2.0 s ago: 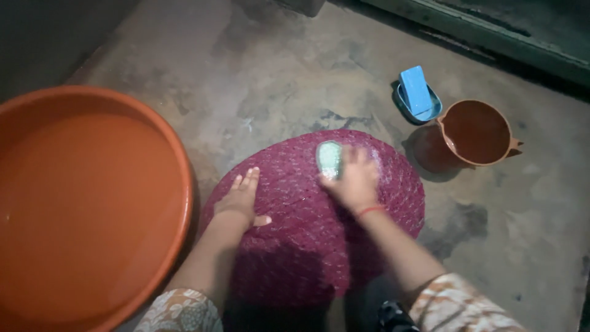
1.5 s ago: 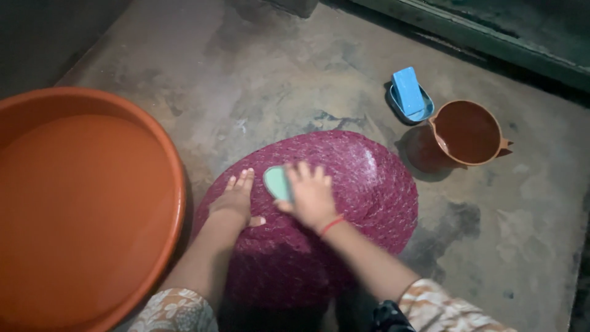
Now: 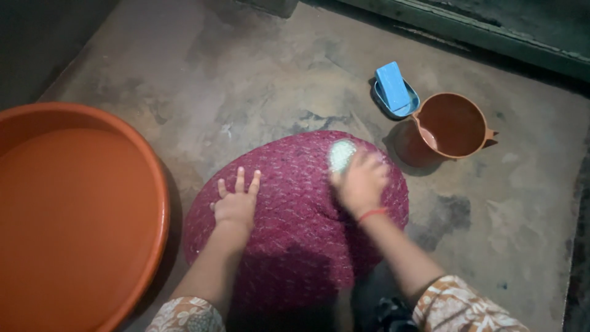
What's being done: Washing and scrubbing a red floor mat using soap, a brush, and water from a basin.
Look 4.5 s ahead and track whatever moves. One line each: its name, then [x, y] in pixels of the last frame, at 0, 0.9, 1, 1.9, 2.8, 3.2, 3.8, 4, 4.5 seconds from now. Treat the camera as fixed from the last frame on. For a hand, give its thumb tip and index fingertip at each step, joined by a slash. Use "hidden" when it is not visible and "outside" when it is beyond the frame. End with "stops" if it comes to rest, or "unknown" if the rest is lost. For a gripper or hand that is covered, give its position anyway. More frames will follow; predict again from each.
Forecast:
mint green oval scrub brush: [345, 162] [359, 158] [365, 156] [290, 183] [344, 156] [312, 175] [307, 164] [334, 151] [320, 166]
left hand: [247, 215]/[257, 171] [249, 229]/[256, 173] [248, 229]/[256, 173] [245, 230]/[254, 173] [247, 231]/[256, 173] [248, 231]/[257, 174] [246, 232]/[254, 172] [246, 231]/[255, 172] [247, 225]/[252, 178]
right hand: [328, 174]/[362, 146] [335, 171]/[339, 142] [344, 165]/[355, 137] [279, 203]/[279, 162] [326, 166]/[362, 142] [302, 195]/[319, 155] [297, 181]/[318, 141] [316, 165]/[348, 135] [307, 182]/[332, 146]

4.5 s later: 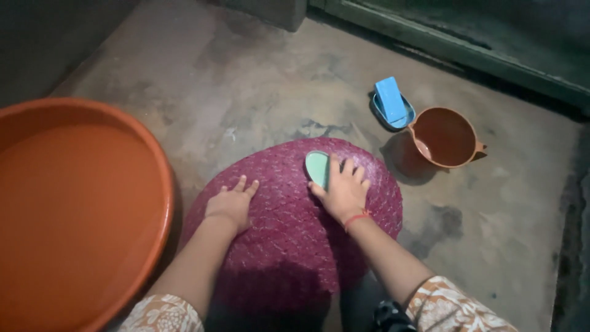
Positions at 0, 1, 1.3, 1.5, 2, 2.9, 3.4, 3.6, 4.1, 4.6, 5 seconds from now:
mint green oval scrub brush: [324, 173] [296, 219] stops
orange plastic mug: [436, 142] [436, 142] [436, 142] [436, 142] [436, 142] [345, 130] [182, 150] [117, 168] [89, 207] [94, 204] [74, 163]
left hand: [251, 226]/[257, 182] [223, 184]/[222, 177] [161, 166]/[168, 168] [163, 169]/[167, 170] [261, 166]/[261, 161] [321, 180]/[332, 136] [208, 161]/[195, 170] [128, 168]/[122, 181] [100, 195]/[90, 200] [116, 210]/[107, 204] [135, 182]/[133, 167]
right hand: [310, 187]/[335, 154] [238, 184]/[245, 171] [183, 192]/[184, 185] [200, 184]/[202, 179] [324, 158]/[332, 137] [334, 174]/[346, 160] [223, 182]/[216, 136] [192, 199]/[166, 154] [157, 218]/[125, 183] [166, 226]/[150, 192] [180, 180]/[195, 131]

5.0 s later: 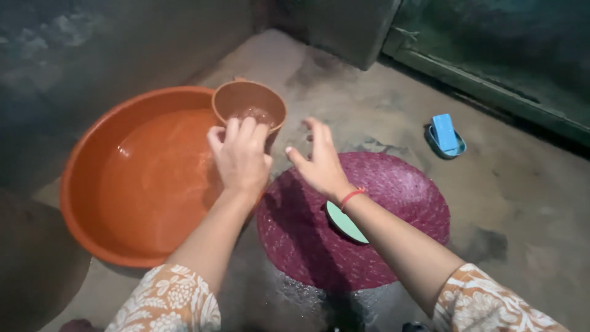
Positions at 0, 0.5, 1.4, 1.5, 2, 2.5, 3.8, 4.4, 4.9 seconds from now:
mint green oval scrub brush: [349, 222] [349, 222] [349, 222] [349, 222] [349, 222] [349, 222] [349, 222] [345, 219] [386, 192]
orange plastic mug: [249, 114] [349, 165] [423, 151] [430, 151] [438, 139] [438, 145] [426, 129] [430, 125] [430, 125]
left hand: [259, 145]/[264, 133] [339, 161]/[350, 152] [345, 160]/[351, 171] [346, 159]/[351, 171] [358, 164]/[360, 172] [344, 166]/[346, 158] [320, 192]/[325, 182] [316, 200]/[327, 183] [312, 210]/[335, 172]
right hand: [288, 151]/[305, 118] [339, 167]/[369, 166] [413, 179]/[418, 173] [417, 179]/[422, 174] [421, 176]/[440, 162] [420, 168]/[438, 167] [420, 152]/[426, 143] [340, 231]/[337, 201] [383, 197]/[393, 173]

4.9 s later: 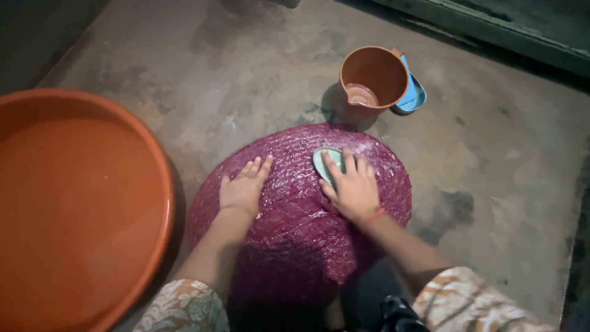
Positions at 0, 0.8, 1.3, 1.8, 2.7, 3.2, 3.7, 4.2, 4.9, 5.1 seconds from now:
dark red oval floor mat: [299, 212] [299, 212] [299, 212] [299, 212] [301, 187] [308, 190] [301, 185] [305, 188] [303, 182] [305, 165]
mint green oval scrub brush: [335, 169] [338, 145] [316, 173] [412, 166] stops
left hand: [254, 207]/[272, 156] [257, 214]/[269, 157] [255, 211]/[268, 157] [281, 199]/[272, 163] [277, 157]/[274, 145] [308, 188]/[288, 153] [299, 202]/[301, 147] [296, 193]/[297, 150] [292, 185]/[301, 142] [287, 180]/[303, 134]
right hand: [331, 178]/[338, 148] [314, 167]/[321, 139] [317, 184]/[315, 158] [353, 174]/[361, 153] [338, 138]/[347, 135] [333, 167]/[335, 154] [303, 215]/[302, 149] [298, 203]/[302, 150] [326, 178]/[310, 142] [328, 169]/[312, 136]

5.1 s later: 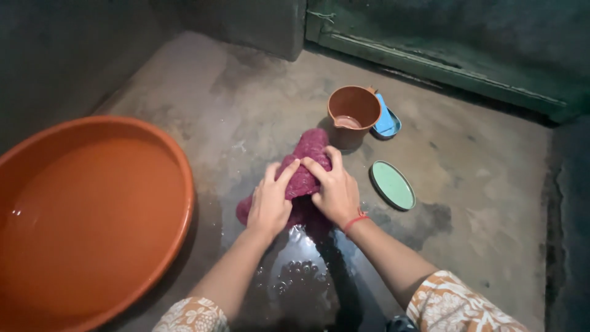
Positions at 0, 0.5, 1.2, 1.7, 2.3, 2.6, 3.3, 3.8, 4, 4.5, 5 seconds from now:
dark red oval floor mat: [297, 184] [298, 203] [287, 196] [292, 202] [289, 196] [289, 212] [291, 209] [290, 209] [287, 209] [300, 204] [280, 213]
left hand: [282, 200]/[296, 161] [281, 232]/[291, 211] [294, 223]/[293, 179] [295, 201]/[292, 182] [293, 229]/[293, 177] [300, 242]/[293, 192] [299, 226]/[300, 184] [297, 225]/[297, 191] [293, 228]/[297, 192] [276, 211]/[290, 189] [287, 212]/[268, 167]
right hand: [318, 192]/[303, 162] [313, 238]/[295, 204] [307, 219]/[298, 179] [304, 204]/[299, 182] [314, 215]/[301, 178] [301, 247]/[304, 195] [305, 237]/[300, 183] [304, 239]/[302, 186] [303, 240]/[307, 182] [326, 188]/[328, 176] [291, 182]/[290, 174]

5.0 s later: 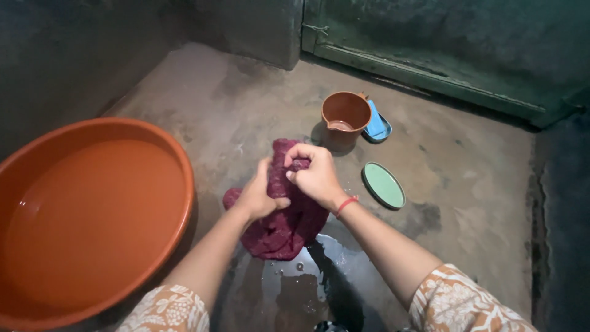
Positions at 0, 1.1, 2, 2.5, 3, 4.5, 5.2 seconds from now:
dark red oval floor mat: [281, 203] [281, 206] [287, 205] [287, 125] [285, 192] [285, 213] [285, 213]
orange plastic mug: [345, 119] [345, 119] [345, 119] [345, 119] [345, 119] [340, 127] [314, 153]
left hand: [287, 204]/[269, 163] [267, 231]/[269, 183] [263, 198]/[265, 186] [243, 139]/[253, 104] [265, 226]/[265, 200] [260, 219]/[267, 213] [266, 199]/[268, 198]
right hand: [292, 174]/[291, 166] [279, 223]/[283, 177] [292, 204]/[304, 175] [297, 138]/[314, 104] [323, 223]/[321, 214] [328, 172]/[334, 138] [317, 182]/[319, 179]

